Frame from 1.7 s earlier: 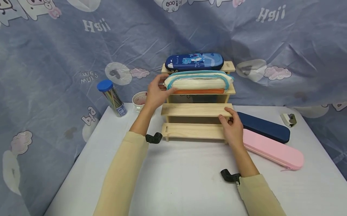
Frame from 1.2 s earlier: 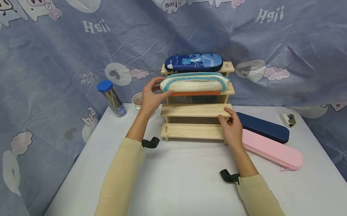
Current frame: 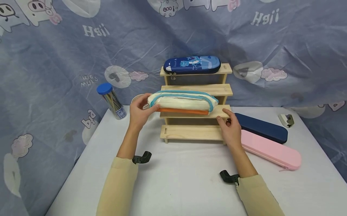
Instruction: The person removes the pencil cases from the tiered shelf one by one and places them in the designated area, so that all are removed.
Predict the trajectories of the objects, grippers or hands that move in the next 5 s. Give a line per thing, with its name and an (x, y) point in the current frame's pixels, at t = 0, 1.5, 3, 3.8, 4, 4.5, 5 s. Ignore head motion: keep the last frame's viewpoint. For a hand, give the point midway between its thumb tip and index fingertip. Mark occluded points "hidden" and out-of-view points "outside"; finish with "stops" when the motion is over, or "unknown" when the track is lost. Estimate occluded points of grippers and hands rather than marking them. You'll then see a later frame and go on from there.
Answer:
cream pencil case with teal and orange trim: (183, 103) (166, 119) (141, 129) (131, 132) (130, 133) (132, 133) (134, 134)
left hand: (160, 100) (143, 119) (120, 132) (111, 140) (110, 140) (113, 141) (115, 142)

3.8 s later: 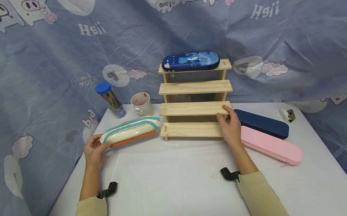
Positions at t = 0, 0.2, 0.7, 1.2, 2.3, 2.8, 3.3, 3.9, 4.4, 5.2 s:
left hand: (110, 139) (110, 140) (113, 141) (115, 141) (111, 129) (115, 117) (125, 105) (137, 93) (143, 87) (153, 74)

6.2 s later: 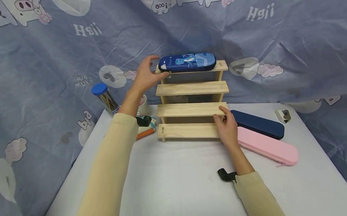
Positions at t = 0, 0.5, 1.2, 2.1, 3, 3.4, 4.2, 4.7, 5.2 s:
blue cartoon-print pencil case: (188, 62) (187, 62) (189, 63) (190, 63) (189, 65) (185, 68) (177, 77) (173, 85) (166, 95)
left hand: (167, 64) (172, 66) (172, 71) (177, 71) (178, 69) (175, 73) (165, 84) (161, 93) (155, 103)

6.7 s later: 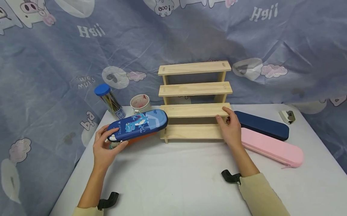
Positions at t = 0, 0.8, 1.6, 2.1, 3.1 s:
blue cartoon-print pencil case: (137, 125) (130, 135) (129, 149) (130, 153) (129, 155)
left hand: (125, 135) (119, 146) (118, 158) (120, 163) (116, 157)

